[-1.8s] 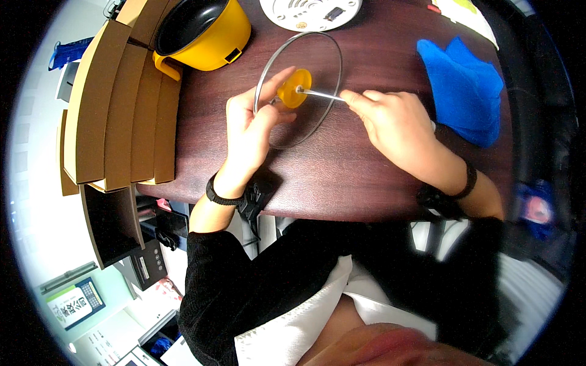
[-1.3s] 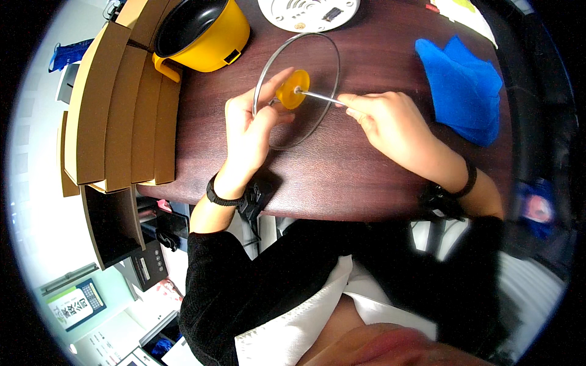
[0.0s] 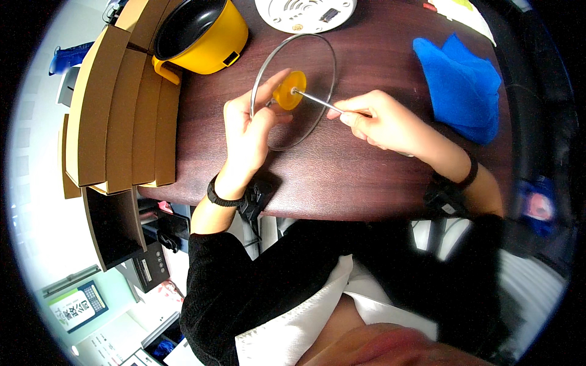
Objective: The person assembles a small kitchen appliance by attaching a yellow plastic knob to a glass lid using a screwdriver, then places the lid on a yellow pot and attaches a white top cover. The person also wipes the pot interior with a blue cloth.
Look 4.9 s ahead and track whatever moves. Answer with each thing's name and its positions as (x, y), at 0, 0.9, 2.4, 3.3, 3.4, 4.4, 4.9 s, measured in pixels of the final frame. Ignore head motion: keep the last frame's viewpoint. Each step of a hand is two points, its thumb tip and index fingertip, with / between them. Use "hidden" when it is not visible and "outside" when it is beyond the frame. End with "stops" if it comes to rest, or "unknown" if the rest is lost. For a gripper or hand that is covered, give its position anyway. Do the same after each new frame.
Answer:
glass lid with yellow knob: (293, 91) (296, 89) (308, 93) (299, 108) (299, 114) (297, 104) (296, 104)
gray and white screwdriver: (354, 117) (359, 113) (381, 102) (374, 113) (376, 116) (367, 117) (359, 119)
left hand: (271, 109)/(285, 70) (271, 105)/(287, 71) (284, 125)/(298, 76) (252, 126)/(305, 88) (268, 161)/(307, 90) (256, 107)/(306, 85) (258, 104)/(302, 84)
right hand: (341, 122)/(334, 124) (344, 113)/(336, 111) (376, 107)/(369, 95) (370, 117)/(359, 108) (372, 120)/(362, 112) (355, 119)/(354, 121) (351, 120)/(366, 126)

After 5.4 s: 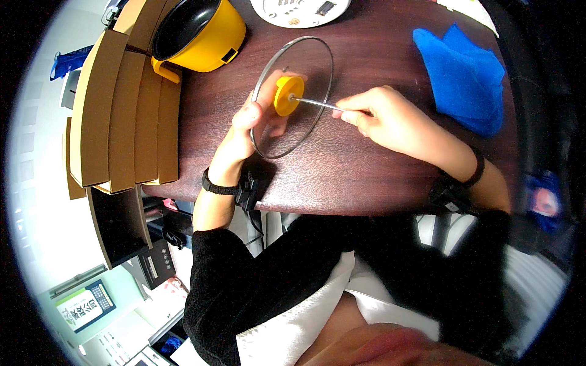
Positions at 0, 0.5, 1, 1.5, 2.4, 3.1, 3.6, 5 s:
glass lid with yellow knob: (291, 97) (291, 96) (290, 96) (271, 75) (276, 66) stops
gray and white screwdriver: (354, 113) (352, 116) (352, 116) (359, 68) (375, 67) (376, 66) (377, 66) (371, 66)
left hand: (253, 101)/(299, 76) (253, 105)/(297, 75) (251, 104)/(297, 76) (184, 89)/(286, 53) (197, 73)/(279, 43) (227, 74)/(277, 46) (227, 78)/(287, 50) (233, 71)/(275, 57)
right hand: (342, 117)/(349, 121) (339, 119)/(332, 121) (340, 120)/(332, 124) (359, 72)/(355, 82) (371, 46)/(362, 59) stops

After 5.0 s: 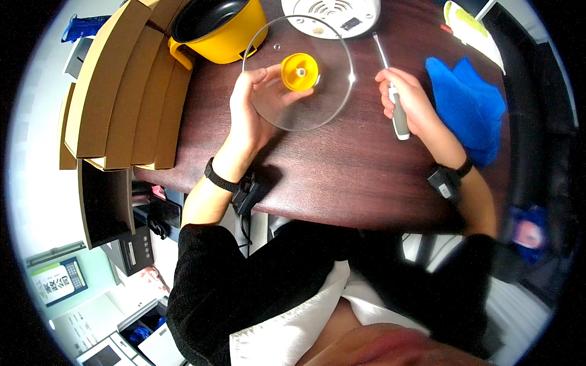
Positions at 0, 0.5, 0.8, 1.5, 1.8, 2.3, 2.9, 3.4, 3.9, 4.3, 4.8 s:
glass lid with yellow knob: (299, 72) (291, 65) (284, 59) (192, 38) (258, 45) (315, 51) (327, 54) (359, 61) (370, 65) (372, 71) (346, 74)
gray and white screwdriver: (392, 88) (389, 89) (390, 90) (408, 101) (423, 106) (420, 125) (337, 130) stops
blue cloth: (469, 107) (469, 107) (469, 107) (469, 107) (469, 107) (469, 107) (461, 115) (410, 138) (416, 137) (395, 156) (427, 106)
left hand: (254, 67)/(295, 62) (257, 65)/(287, 56) (247, 62)/(280, 52) (126, 78)/(178, 31) (177, 77)/(242, 32) (223, 54)/(310, 34) (257, 65)/(329, 25) (336, 80)/(357, 49) (347, 88)/(364, 56) (345, 88)/(339, 36) (297, 73)/(307, 25)
right hand: (385, 71)/(378, 79) (383, 72)/(377, 80) (383, 72)/(378, 81) (374, 74)/(371, 74) (380, 77)/(385, 57) (382, 82)/(391, 68) (437, 84)/(445, 72) (415, 105)/(399, 84) (423, 102)/(407, 85) (389, 147)/(376, 127) (408, 102)/(405, 69)

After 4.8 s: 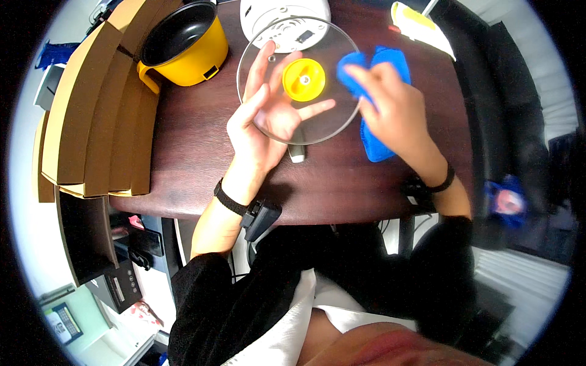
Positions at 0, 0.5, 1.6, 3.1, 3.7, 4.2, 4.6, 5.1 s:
glass lid with yellow knob: (303, 80) (298, 83) (301, 87) (290, 79) (288, 82) (305, 79) stops
blue cloth: (380, 99) (378, 104) (371, 116) (393, 92) (393, 93) (371, 115) stops
left hand: (261, 83)/(266, 41) (258, 90)/(268, 46) (257, 89)/(271, 54) (219, 72)/(257, 43) (221, 74)/(258, 46) (271, 86)/(270, 47) (283, 87)/(274, 47) (284, 89)/(271, 49)
right hand: (362, 98)/(355, 69) (337, 128)/(325, 100) (315, 141)/(314, 113) (355, 76)/(353, 64) (358, 75)/(355, 61) (370, 74)/(338, 76) (392, 63)/(344, 75) (357, 106)/(326, 111)

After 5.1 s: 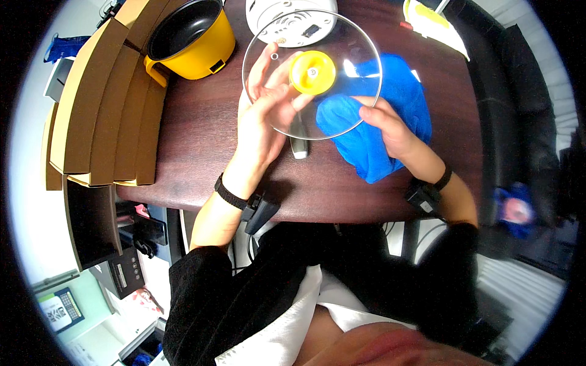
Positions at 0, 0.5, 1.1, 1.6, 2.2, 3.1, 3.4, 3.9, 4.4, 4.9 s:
glass lid with yellow knob: (312, 73) (301, 73) (161, 4) (197, 16) (190, 43) (227, 110) (226, 114) stops
blue cloth: (377, 117) (373, 109) (371, 108) (372, 110) (373, 109) (373, 109) (373, 112) (374, 115) (399, 114) (451, 167)
yellow pot with black interior: (191, 38) (191, 38) (191, 38) (191, 38) (191, 38) (191, 38) (191, 38) (198, 36) (185, 26) (319, 65)
left hand: (286, 84)/(275, 44) (268, 81)/(269, 40) (167, 21)/outside (215, 35)/(200, 10) (205, 61)/(194, 30) (178, 104)/(203, 95) (177, 99)/(166, 97) (168, 39)/(160, 53) (143, 28)/(143, 32) (232, 0)/outside
right hand: (362, 104)/(330, 108) (399, 54)/(378, 62) (388, 58)/(371, 65) (387, 58)/(364, 62) (381, 67)/(366, 66) (383, 67)/(367, 63) (369, 77)/(380, 61) (379, 112)/(369, 88) (448, 106)/(445, 83) (494, 144)/(500, 116)

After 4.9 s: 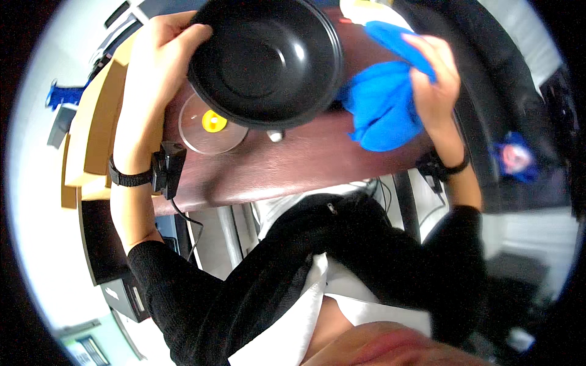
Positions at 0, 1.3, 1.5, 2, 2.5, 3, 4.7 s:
blue cloth: (389, 96) (416, 154) (410, 150) (403, 156) (392, 150) (398, 159) (419, 132)
yellow pot with black interior: (266, 59) (328, 86) (340, 94) (342, 93) (350, 98) (346, 92) (247, 62)
left hand: (202, 27)/(206, 24) (303, 47)/(302, 33) (324, 56)/(318, 44) (334, 57)/(331, 52) (355, 66)/(343, 62) (344, 59)/(339, 50) (168, 52)/(173, 35)
right hand: (419, 64)/(403, 37) (432, 119)/(418, 93) (416, 119)/(404, 88) (379, 160)/(369, 138) (380, 91)/(378, 86) (373, 133)/(365, 124) (449, 70)/(447, 52)

